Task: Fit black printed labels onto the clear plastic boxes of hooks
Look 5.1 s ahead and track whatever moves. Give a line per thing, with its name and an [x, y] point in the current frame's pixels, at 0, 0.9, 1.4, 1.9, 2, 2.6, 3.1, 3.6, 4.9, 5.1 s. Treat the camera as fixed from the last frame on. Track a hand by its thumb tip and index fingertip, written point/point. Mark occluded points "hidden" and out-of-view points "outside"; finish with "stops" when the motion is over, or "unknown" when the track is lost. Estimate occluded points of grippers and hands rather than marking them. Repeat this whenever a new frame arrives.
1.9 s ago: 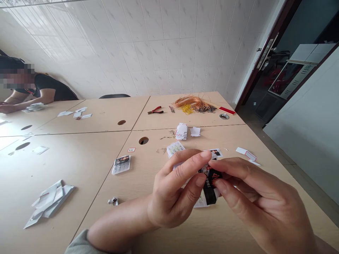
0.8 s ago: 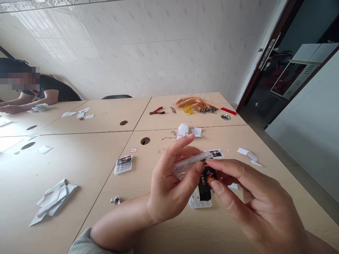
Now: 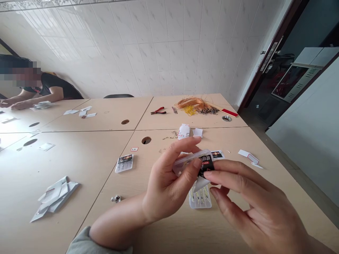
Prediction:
clear plastic hook box: [190, 162] [208, 173] [206, 169] [203, 170] [203, 170] [201, 173] [197, 168] [198, 174] stops
black printed label: [206, 168] [222, 170] [218, 174] [215, 171] [215, 172] [220, 184] [216, 184] stops
left hand: [199, 161]/[204, 142] [211, 183]/[225, 151] [210, 171]/[226, 149] [211, 177]/[226, 151] [212, 178]/[227, 152] [208, 185]/[231, 157] [203, 179]/[217, 149] [205, 182]/[226, 154] [204, 184]/[231, 154] [202, 186]/[229, 155]
right hand: [217, 184]/[203, 179] [222, 172]/[224, 174] [230, 169]/[217, 170] [219, 168]/[215, 170] [221, 170]/[214, 171] [220, 177]/[212, 176] [218, 178]/[208, 173] [220, 179]/[209, 175] stops

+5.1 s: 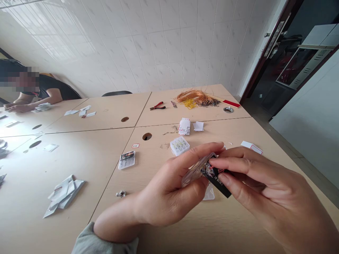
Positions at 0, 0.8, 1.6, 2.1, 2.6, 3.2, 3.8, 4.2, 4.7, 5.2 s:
clear plastic hook box: [198, 170] [199, 171] [198, 168] [197, 168] [195, 167] [195, 165] [196, 173] [193, 170] [189, 153] [193, 157]
black printed label: [216, 178] [216, 178] [218, 179] [217, 179] [215, 173] [200, 158] [202, 163] [200, 163] [194, 143] [197, 146]
left hand: [203, 180]/[230, 147] [209, 181]/[231, 146] [215, 176]/[230, 147] [210, 172]/[233, 148] [207, 169]/[226, 144] [197, 153]/[208, 133] [199, 157]/[208, 133] [196, 151]/[202, 128] [183, 134]/[187, 121] [182, 137]/[186, 123]
right hand: [221, 171]/[208, 168] [222, 170]/[208, 167] [221, 171]/[206, 170] [221, 173]/[207, 171] [220, 175]/[211, 159] [228, 174]/[217, 153] [224, 173]/[205, 173] [224, 172]/[207, 171] [233, 163]/[213, 159] [234, 162]/[213, 153]

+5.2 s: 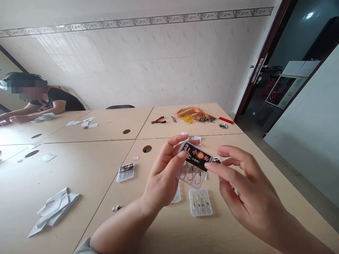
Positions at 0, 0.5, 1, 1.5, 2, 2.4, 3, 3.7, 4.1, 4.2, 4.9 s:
clear plastic hook box: [194, 165] [196, 164] [199, 175] [186, 196] [174, 177] [144, 174] [125, 171] stops
black printed label: [197, 157] [200, 156] [200, 168] [187, 188] [174, 172] [145, 169] [124, 169] stops
white backing paper: [204, 171] [204, 171] [204, 171] [204, 171] [204, 171] [204, 171] [204, 171] [204, 171] [204, 171] [204, 170] [210, 133]
left hand: [185, 149]/[188, 138] [186, 146]/[190, 140] [207, 186]/[198, 156] [190, 213]/[188, 181] [174, 187]/[171, 165] [145, 183]/[141, 162] [153, 172]/[149, 151] [172, 170]/[173, 147] [185, 167]/[183, 147] [185, 168]/[184, 150] [178, 163]/[180, 154]
right hand: [228, 172]/[210, 164] [224, 173]/[215, 169] [212, 187]/[202, 163] [219, 212]/[213, 183] [226, 191]/[223, 172] [226, 193]/[221, 175] [222, 191]/[218, 177] [225, 187]/[219, 175] [208, 177]/[207, 170] [200, 175]/[199, 169] [203, 136]/[205, 132]

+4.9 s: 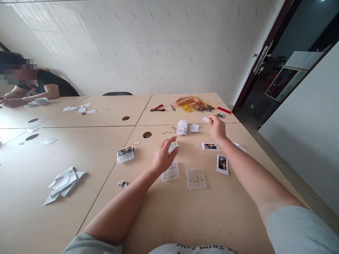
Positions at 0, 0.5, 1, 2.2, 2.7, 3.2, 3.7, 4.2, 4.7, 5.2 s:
black printed label: [210, 146] [210, 146] [211, 146] [199, 158] [203, 155] [201, 136] [198, 141] [194, 150] [195, 153] [195, 148]
white backing paper: hidden hidden hidden [200, 153] [202, 156] [190, 145] [197, 149] [196, 159] [196, 157] [198, 152]
black printed label: [222, 163] [222, 163] [222, 163] [222, 163] [222, 163] [222, 163] [224, 162] [212, 161] stops
left hand: [176, 147]/[178, 138] [175, 145]/[173, 136] [180, 149]/[180, 140] [192, 151]/[194, 150] [198, 152]/[200, 150] [190, 149]/[187, 142] [190, 153]/[188, 148] [193, 159]/[192, 152] [194, 158]/[193, 149] [187, 141]/[189, 135]
right hand: [200, 123]/[202, 120] [205, 142]/[205, 139] [204, 141]/[204, 138] [206, 158]/[205, 158] [206, 154]/[205, 154] [225, 145]/[224, 143] [217, 158]/[218, 157] [212, 145]/[209, 136] [202, 151]/[201, 160] [205, 147]/[204, 151]

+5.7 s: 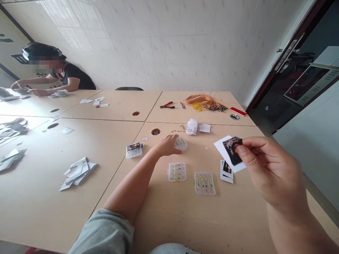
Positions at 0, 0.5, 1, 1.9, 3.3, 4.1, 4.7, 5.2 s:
black printed label: [234, 150] [229, 151] [229, 201] [244, 202] [217, 180] [218, 182] stops
white backing paper: [228, 153] [226, 157] [232, 208] [219, 206] [227, 205] [226, 211] stops
clear plastic hook box: [181, 143] [181, 135] [206, 166] [209, 168] [200, 161] [199, 173] stops
left hand: [181, 153]/[180, 138] [182, 147]/[181, 126] [209, 191]/[213, 133] [199, 173]/[203, 140] [208, 164]/[213, 152] [207, 182]/[223, 147] [213, 175]/[227, 149] [212, 173]/[227, 149]
right hand: [235, 146]/[235, 150] [231, 147]/[230, 151] [228, 183]/[231, 192] [227, 206]/[229, 211] [223, 181]/[212, 172] [224, 182]/[211, 169] [221, 182]/[208, 171] [223, 185]/[209, 173]

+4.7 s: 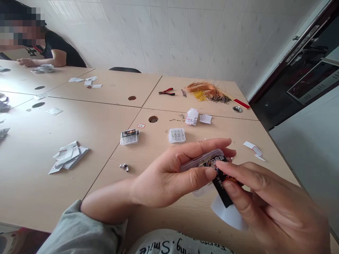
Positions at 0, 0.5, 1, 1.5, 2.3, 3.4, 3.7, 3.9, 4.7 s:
black printed label: [224, 181] [223, 181] [222, 181] [222, 182] [222, 183] [212, 161] [212, 163] [213, 161] [214, 160]
left hand: [219, 171]/[239, 143] [218, 169]/[239, 143] [218, 171]/[240, 143] [218, 172]/[240, 143] [217, 168]/[242, 145] [205, 151]/[224, 131] [201, 152]/[221, 133] [201, 155]/[221, 138] [204, 144]/[219, 134]
right hand: [225, 179]/[212, 166] [226, 182]/[212, 168] [225, 181]/[213, 166] [227, 180]/[213, 166] [227, 183]/[216, 166] [226, 171]/[227, 157] [227, 170]/[227, 166] [227, 166]/[227, 163] [215, 188]/[217, 155]

